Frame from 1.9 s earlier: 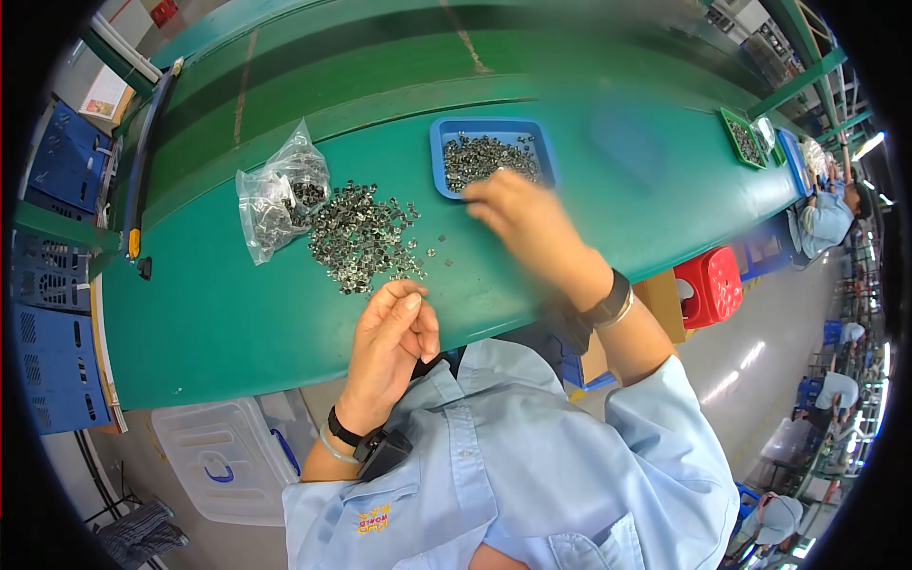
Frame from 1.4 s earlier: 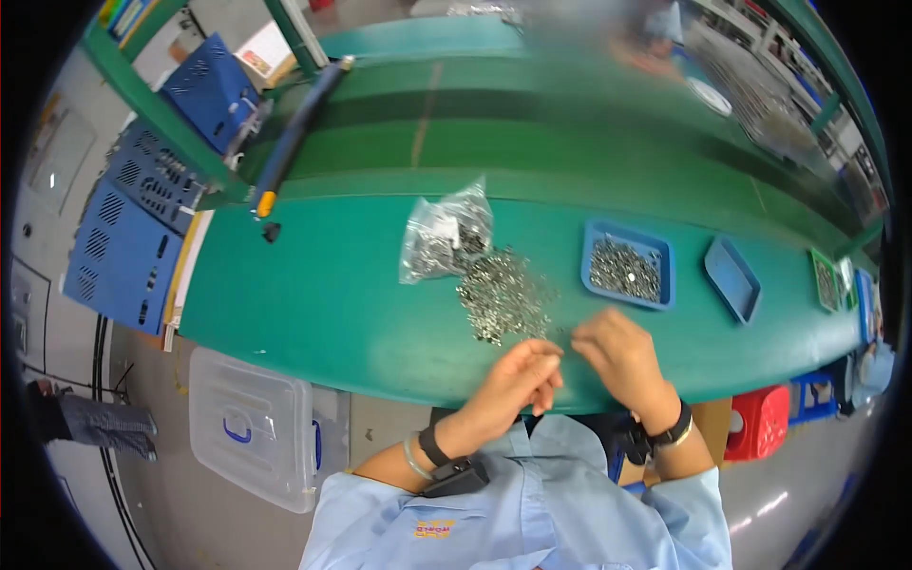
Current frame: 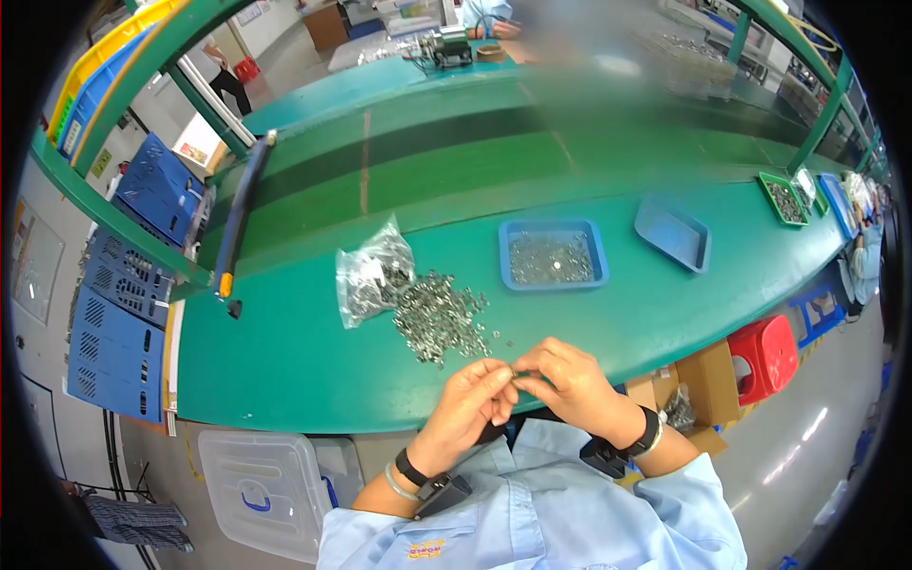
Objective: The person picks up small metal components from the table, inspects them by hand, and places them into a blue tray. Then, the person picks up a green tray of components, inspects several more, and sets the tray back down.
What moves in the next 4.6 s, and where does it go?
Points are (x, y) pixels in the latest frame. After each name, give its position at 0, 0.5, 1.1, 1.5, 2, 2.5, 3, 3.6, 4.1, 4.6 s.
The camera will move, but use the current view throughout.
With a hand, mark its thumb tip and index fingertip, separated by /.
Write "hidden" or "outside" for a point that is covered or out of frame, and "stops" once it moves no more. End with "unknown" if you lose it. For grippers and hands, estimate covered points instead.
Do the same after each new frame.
left hand: (501, 371)/(510, 375) (496, 364)/(509, 366) (490, 361)/(505, 364) (490, 361)/(500, 365) (495, 366)/(498, 368) (490, 364)/(499, 370) (497, 365)/(502, 371) (494, 359)/(503, 370) (454, 358)/(466, 355) (471, 362)/(480, 359)
right hand: (521, 385)/(523, 370) (521, 374)/(521, 359) (512, 370)/(514, 359) (511, 372)/(513, 363) (514, 377)/(514, 367) (512, 377)/(516, 367) (513, 381)/(514, 375) (513, 378)/(517, 372) (547, 268)/(551, 257) (511, 351)/(511, 338)

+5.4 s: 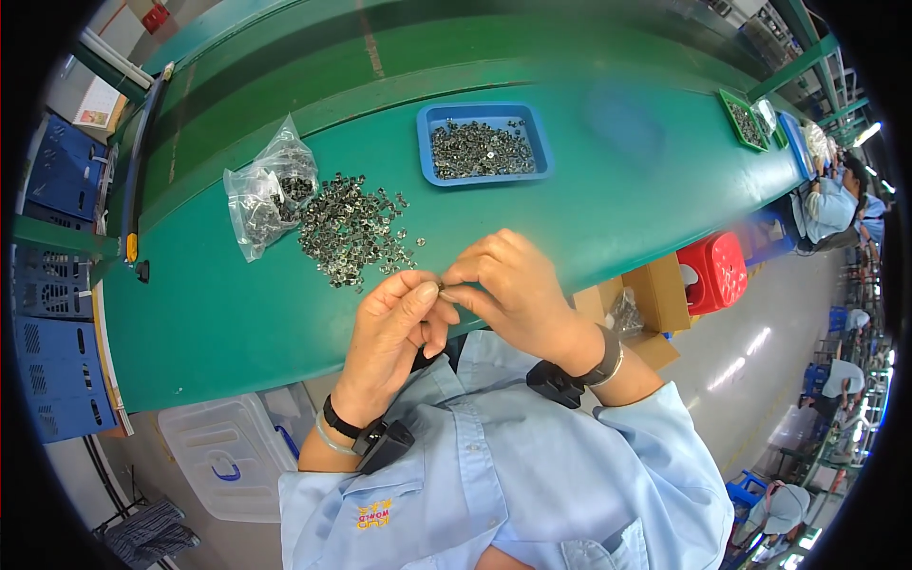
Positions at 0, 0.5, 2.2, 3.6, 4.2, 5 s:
small square metal component: (440, 286) (434, 285) (454, 297) (466, 285) hidden hidden
left hand: (425, 283)/(439, 286) (423, 281)/(443, 281) (436, 292)/(438, 299) (439, 283)/(451, 291) (439, 277)/(444, 276) (550, 298)/(588, 279)
right hand: (449, 299)/(452, 279) (446, 297)/(447, 279) (459, 304)/(461, 291) (463, 291)/(469, 283) (512, 150)/(518, 133) (721, 136)/(737, 128)

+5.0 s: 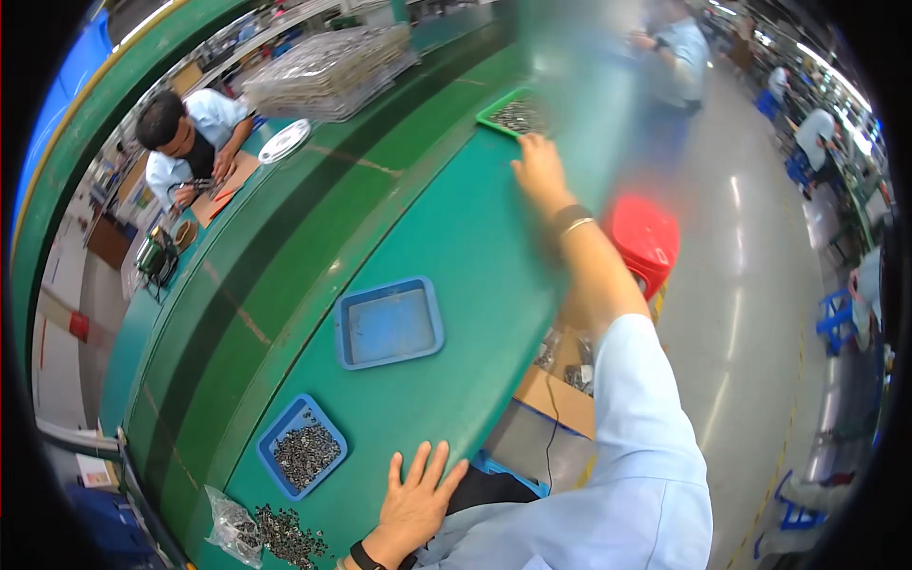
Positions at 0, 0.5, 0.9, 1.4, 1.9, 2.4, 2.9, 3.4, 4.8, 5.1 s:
green tray of metal components: (519, 117) (505, 140) (492, 225) (499, 218) (508, 395) (398, 501) (390, 505) (386, 505) (396, 499) (398, 498)
pinch of small metal components: hidden hidden hidden hidden hidden hidden hidden (419, 494) (442, 467) (442, 474)
left hand: (445, 495)/(462, 464) (446, 498)/(468, 470) (451, 495)/(464, 464) (459, 496)/(457, 459) (390, 482)/(401, 442) (397, 529)/(391, 496) stops
right hand: (515, 162)/(521, 137) (508, 174)/(509, 158) (518, 277)/(510, 253) (546, 227)/(550, 225) (587, 377)/(580, 346) (482, 465)/(473, 432) (441, 487)/(433, 472) (423, 497)/(408, 478) (445, 471)/(425, 452) (447, 469)/(427, 453)

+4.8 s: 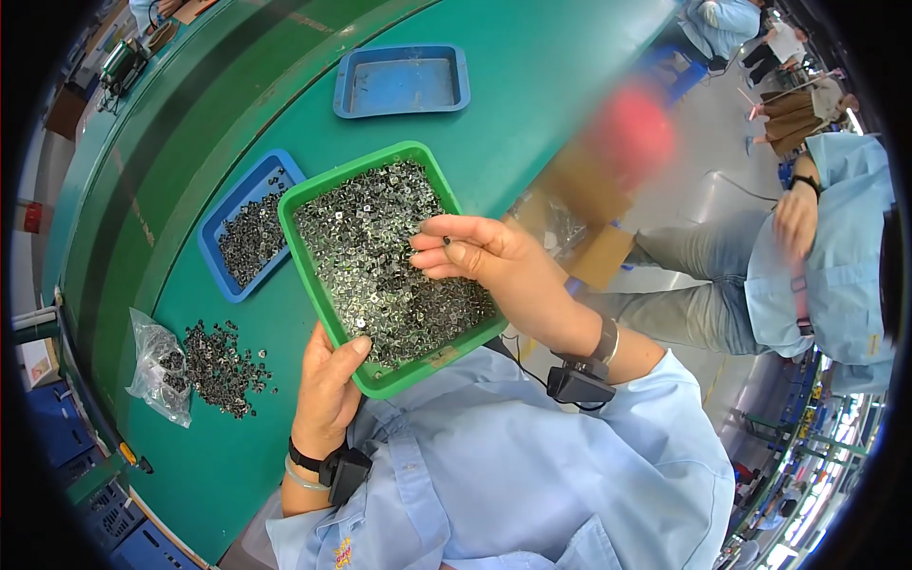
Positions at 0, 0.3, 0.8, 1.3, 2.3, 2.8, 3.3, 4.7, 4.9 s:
handful of small metal components: hidden hidden hidden hidden (397, 230) (402, 232) (405, 232) (408, 246) (407, 244)
right hand: (452, 244)/(425, 223) (453, 244)/(427, 224) (438, 278)/(420, 243) (405, 293)/(388, 278) (401, 198)/(374, 207) (418, 195)/(379, 203) (424, 189)/(380, 199) (418, 222)/(385, 186) (419, 221)/(386, 182)

